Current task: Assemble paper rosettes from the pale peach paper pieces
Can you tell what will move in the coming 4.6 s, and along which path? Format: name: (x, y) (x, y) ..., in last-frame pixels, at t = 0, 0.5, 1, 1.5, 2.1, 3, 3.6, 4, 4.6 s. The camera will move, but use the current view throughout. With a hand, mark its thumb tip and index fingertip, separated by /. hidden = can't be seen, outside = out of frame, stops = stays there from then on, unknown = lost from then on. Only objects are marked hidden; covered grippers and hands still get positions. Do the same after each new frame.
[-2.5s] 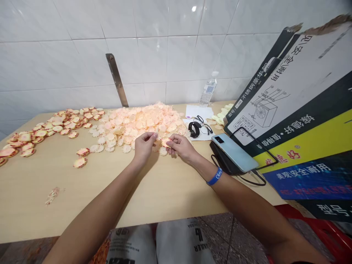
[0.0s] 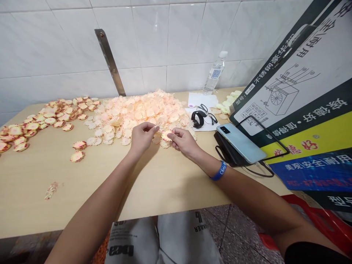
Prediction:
left hand: (159, 126)/(157, 130) (151, 123)/(153, 120) (169, 132)/(167, 135) (167, 135)/(166, 136) (166, 133)/(165, 138) (160, 124)/(152, 132) (138, 114)/(138, 113) (172, 134)/(170, 128) (125, 108)/(122, 108)

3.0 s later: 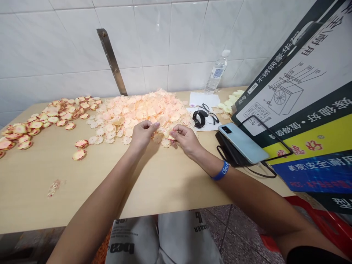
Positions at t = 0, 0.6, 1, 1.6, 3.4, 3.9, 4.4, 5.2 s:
layered peach paper rosette: (171, 136) (174, 136) (173, 135) (168, 137) (178, 134) (177, 134) (173, 135) (172, 137)
left hand: (161, 123)/(153, 132) (140, 113)/(139, 112) (173, 133)/(171, 128) (126, 108)/(124, 107) (134, 117)/(133, 120) (165, 125)/(161, 131) (170, 131)/(172, 133) (170, 133)/(169, 135)
right hand: (168, 132)/(173, 136) (168, 133)/(171, 136) (171, 130)/(173, 135) (167, 132)/(173, 140) (178, 130)/(183, 141) (175, 128)/(181, 138) (173, 130)/(174, 137) (173, 132)/(171, 128)

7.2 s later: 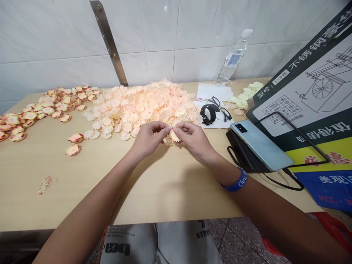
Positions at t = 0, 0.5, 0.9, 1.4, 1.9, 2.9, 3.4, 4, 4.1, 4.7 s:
layered peach paper rosette: (174, 136) (174, 138) (175, 138) (175, 137) (174, 138) (163, 150) (144, 177) (117, 185) (118, 185) (124, 184)
left hand: (174, 129)/(170, 135) (176, 130)/(170, 137) (172, 131)/(171, 135) (170, 129)/(172, 132) (168, 133)/(168, 138) (64, 165)/(68, 172) (69, 194)/(78, 183) (110, 184)/(115, 179) (111, 184)/(115, 180) (115, 187)/(116, 195)
right hand: (171, 129)/(174, 133) (171, 132)/(172, 134) (171, 131)/(172, 134) (172, 129)/(176, 133) (172, 132)/(172, 137) (161, 149)/(163, 151) (141, 171)/(146, 174) (109, 181)/(115, 182) (110, 180)/(115, 183) (120, 185)/(118, 189)

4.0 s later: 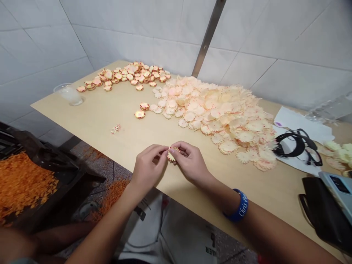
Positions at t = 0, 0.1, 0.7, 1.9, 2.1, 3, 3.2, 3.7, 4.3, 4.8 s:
layered peach paper rosette: (172, 156) (172, 156) (174, 159) (173, 148) (181, 138) (238, 132) (239, 134) (246, 137) (246, 136) (251, 132)
left hand: (167, 152)/(171, 151) (167, 152)/(170, 152) (166, 156)/(165, 163) (142, 133)/(143, 121) (180, 135)/(180, 128) (216, 104)/(222, 88) (226, 111)/(239, 98) (221, 103)/(214, 110) (244, 129)/(243, 124) (204, 90)/(202, 90)
right hand: (169, 149)/(169, 153) (170, 149)/(169, 154) (171, 158)/(168, 160) (173, 148)/(168, 145) (183, 137)/(184, 140) (240, 130)/(236, 132) (240, 128)/(244, 142) (247, 128)/(247, 142) (251, 125)/(247, 140) (252, 125)/(247, 137)

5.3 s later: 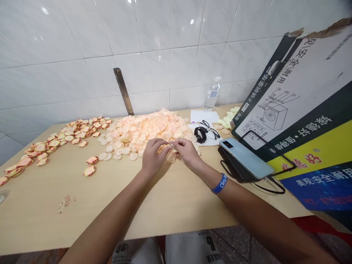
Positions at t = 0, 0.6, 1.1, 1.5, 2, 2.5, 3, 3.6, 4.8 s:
layered peach paper rosette: (173, 148) (166, 148) (170, 147) (169, 149) (164, 153) (169, 146) (168, 147) (148, 142) (155, 146)
left hand: (170, 146)/(169, 145) (150, 136)/(152, 141) (153, 140)/(158, 137) (166, 144)/(166, 148) (138, 137)/(141, 146) (164, 144)/(166, 142) (150, 138)/(148, 142) (153, 136)/(151, 142) (158, 139)/(157, 146)
right hand: (168, 141)/(175, 149) (167, 145)/(172, 150) (167, 143)/(174, 149) (167, 142)/(172, 150) (164, 150)/(172, 155) (168, 142)/(174, 149) (168, 146)/(173, 150) (177, 135)/(177, 126) (178, 135)/(183, 141)

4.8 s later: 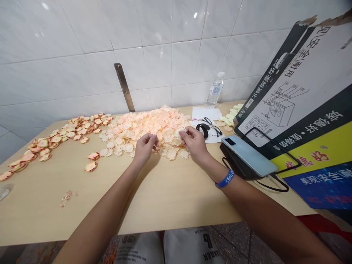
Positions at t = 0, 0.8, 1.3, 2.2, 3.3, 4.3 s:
layered peach paper rosette: (156, 143) (165, 142) (165, 146) hidden hidden hidden
red-edged paper rosette: (91, 166) (91, 166) (91, 166) (91, 166) (164, 147) (164, 148)
pale peach paper piece: (180, 133) (185, 129) (174, 142) hidden hidden hidden
left hand: (159, 136)/(158, 143) (169, 142)/(169, 149) (168, 145)/(163, 157) (126, 140)/(127, 133) (171, 153)/(167, 133) (170, 150)/(168, 140)
right hand: (179, 132)/(184, 138) (185, 126)/(187, 133) (173, 138)/(183, 147) (165, 154)/(174, 163) (167, 145)/(167, 146) (170, 147)/(168, 153)

